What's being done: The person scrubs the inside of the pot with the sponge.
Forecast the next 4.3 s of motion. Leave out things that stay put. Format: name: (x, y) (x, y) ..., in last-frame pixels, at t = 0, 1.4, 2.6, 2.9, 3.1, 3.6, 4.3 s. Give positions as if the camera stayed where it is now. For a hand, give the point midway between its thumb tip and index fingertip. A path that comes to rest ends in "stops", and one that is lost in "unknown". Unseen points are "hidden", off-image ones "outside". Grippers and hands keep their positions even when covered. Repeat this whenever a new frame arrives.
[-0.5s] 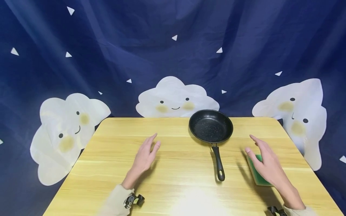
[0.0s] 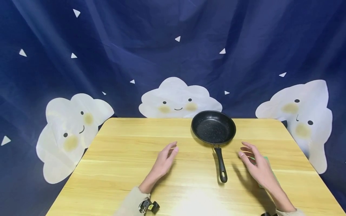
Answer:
black frying pan: (214, 130) (213, 129) (205, 133) (198, 136) (193, 137) (190, 138) (190, 139)
left hand: (176, 146) (214, 153) (209, 158) (202, 162) (196, 164) (192, 165) (194, 171)
right hand: (241, 148) (222, 168) (208, 178) (201, 182) (195, 185) (190, 186) (205, 181)

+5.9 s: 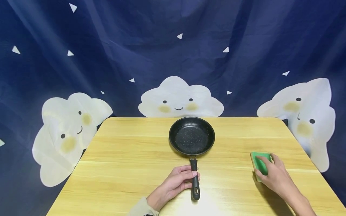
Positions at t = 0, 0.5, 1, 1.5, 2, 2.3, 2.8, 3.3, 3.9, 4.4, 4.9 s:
green and yellow sponge: (261, 165) (260, 164) (255, 156) (240, 147) (225, 140) (217, 139) (202, 137) (197, 139) (196, 143) (191, 147) (186, 146)
right hand: (256, 164) (257, 163) (253, 156) (238, 148) (225, 141) (217, 139) (203, 139) (198, 141) (197, 145) (192, 149) (185, 148)

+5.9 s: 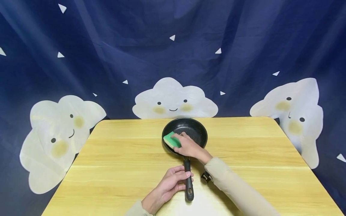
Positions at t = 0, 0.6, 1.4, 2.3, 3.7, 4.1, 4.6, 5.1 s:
black frying pan: (187, 133) (188, 134) (182, 141) (183, 140) (181, 137) (184, 135) stops
green and yellow sponge: (172, 141) (172, 136) (178, 130) (187, 132) (186, 141) (182, 144) (178, 147) (174, 145)
right hand: (171, 142) (171, 137) (178, 133) (187, 136) (186, 144) (182, 146) (178, 148) (173, 146)

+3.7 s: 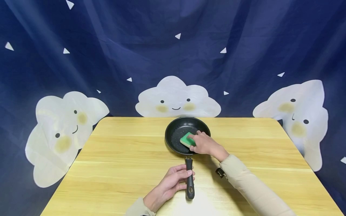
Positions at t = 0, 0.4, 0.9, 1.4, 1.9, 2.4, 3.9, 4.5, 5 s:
black frying pan: (184, 136) (187, 134) (187, 135) (188, 134) (189, 133) (191, 133) (185, 139) (186, 138) (187, 137)
green and yellow sponge: (188, 140) (185, 143) (181, 146) (176, 143) (174, 139) (174, 135) (184, 128) (192, 129) (196, 135)
right hand: (188, 143) (185, 145) (181, 147) (175, 144) (172, 140) (172, 136) (185, 131) (192, 133) (196, 139)

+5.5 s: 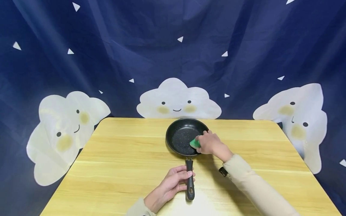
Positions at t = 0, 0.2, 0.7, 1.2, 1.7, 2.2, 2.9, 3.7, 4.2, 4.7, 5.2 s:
black frying pan: (188, 138) (188, 138) (188, 138) (188, 138) (187, 138) (186, 137) (187, 135) (191, 135) (184, 146) (181, 144) (182, 141)
green and yellow sponge: (195, 143) (194, 145) (191, 147) (189, 149) (186, 150) (181, 150) (175, 145) (173, 138) (174, 134) (177, 132) (180, 131)
right hand: (197, 146) (195, 147) (192, 149) (189, 151) (185, 151) (180, 150) (173, 145) (172, 139) (174, 136) (176, 134) (181, 133)

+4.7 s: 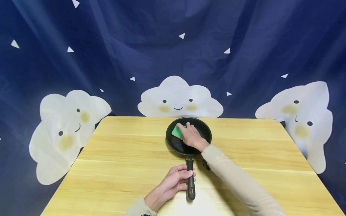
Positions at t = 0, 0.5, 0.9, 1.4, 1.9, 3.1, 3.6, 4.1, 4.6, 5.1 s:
black frying pan: (183, 143) (184, 140) (186, 139) (187, 138) (188, 137) (188, 137) (189, 136) (189, 134) (190, 132) (193, 133)
green and yellow sponge: (178, 131) (182, 130) (186, 129) (190, 127) (195, 128) (193, 145) (187, 148) (180, 146) (175, 142) (174, 136)
right hand: (178, 133) (183, 132) (186, 131) (191, 130) (194, 132) (193, 147) (185, 149) (177, 145) (171, 140) (171, 132)

